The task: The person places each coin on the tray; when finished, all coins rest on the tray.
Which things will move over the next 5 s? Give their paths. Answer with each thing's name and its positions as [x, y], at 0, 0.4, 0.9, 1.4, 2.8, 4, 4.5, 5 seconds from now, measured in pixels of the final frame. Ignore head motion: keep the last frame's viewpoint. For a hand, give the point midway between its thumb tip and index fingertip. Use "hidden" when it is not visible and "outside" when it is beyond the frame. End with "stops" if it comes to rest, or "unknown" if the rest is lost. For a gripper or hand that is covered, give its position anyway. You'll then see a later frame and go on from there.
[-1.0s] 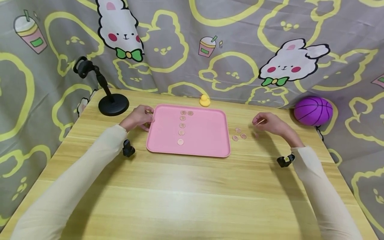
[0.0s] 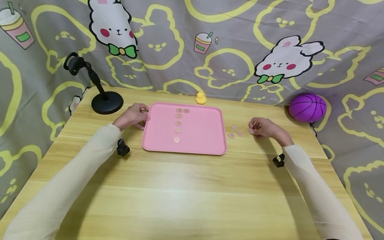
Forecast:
small copper coin: [251, 131] [248, 126] [244, 119] [216, 119] [186, 116] stops
right hand: [252, 131] [254, 122] [244, 118] [217, 115] [188, 117] [220, 116] [235, 120] [235, 124]

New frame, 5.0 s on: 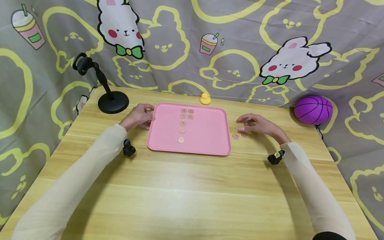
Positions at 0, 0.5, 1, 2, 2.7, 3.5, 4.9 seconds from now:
small copper coin: [239, 129] [239, 128] [242, 116] [221, 109] [194, 121] [192, 125] [192, 124]
right hand: [240, 125] [239, 126] [243, 115] [220, 107] [196, 120] [194, 125] [213, 116]

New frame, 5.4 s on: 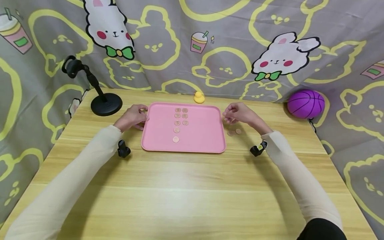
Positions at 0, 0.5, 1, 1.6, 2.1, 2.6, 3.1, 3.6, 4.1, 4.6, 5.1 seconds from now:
small copper coin: [238, 131] [238, 131] [238, 131] [238, 129] [239, 124] [240, 120] [232, 120] [212, 123] [195, 129] [187, 130] [186, 131]
right hand: [225, 115] [239, 116] [242, 122] [238, 128] [238, 123] [240, 120] [234, 116] [214, 121] [196, 126] [188, 128] [188, 130]

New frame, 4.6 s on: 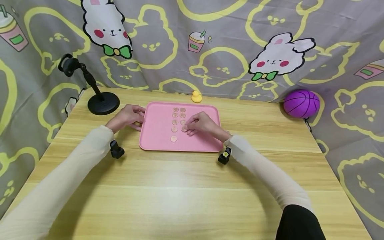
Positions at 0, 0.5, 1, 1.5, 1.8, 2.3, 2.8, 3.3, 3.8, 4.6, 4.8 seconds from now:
right hand: [185, 127] [185, 129] [186, 130] [187, 129] [190, 126] [209, 121] [230, 120] [228, 128] [226, 132] [229, 133] [230, 135]

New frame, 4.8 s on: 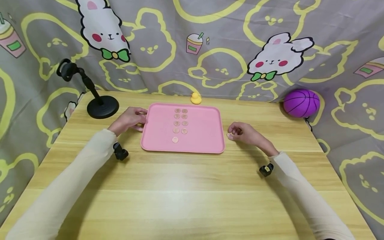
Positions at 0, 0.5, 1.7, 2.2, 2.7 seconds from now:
small copper coin: [230, 136] [228, 130] [190, 139] stops
right hand: [229, 136] [229, 130] [190, 138] stops

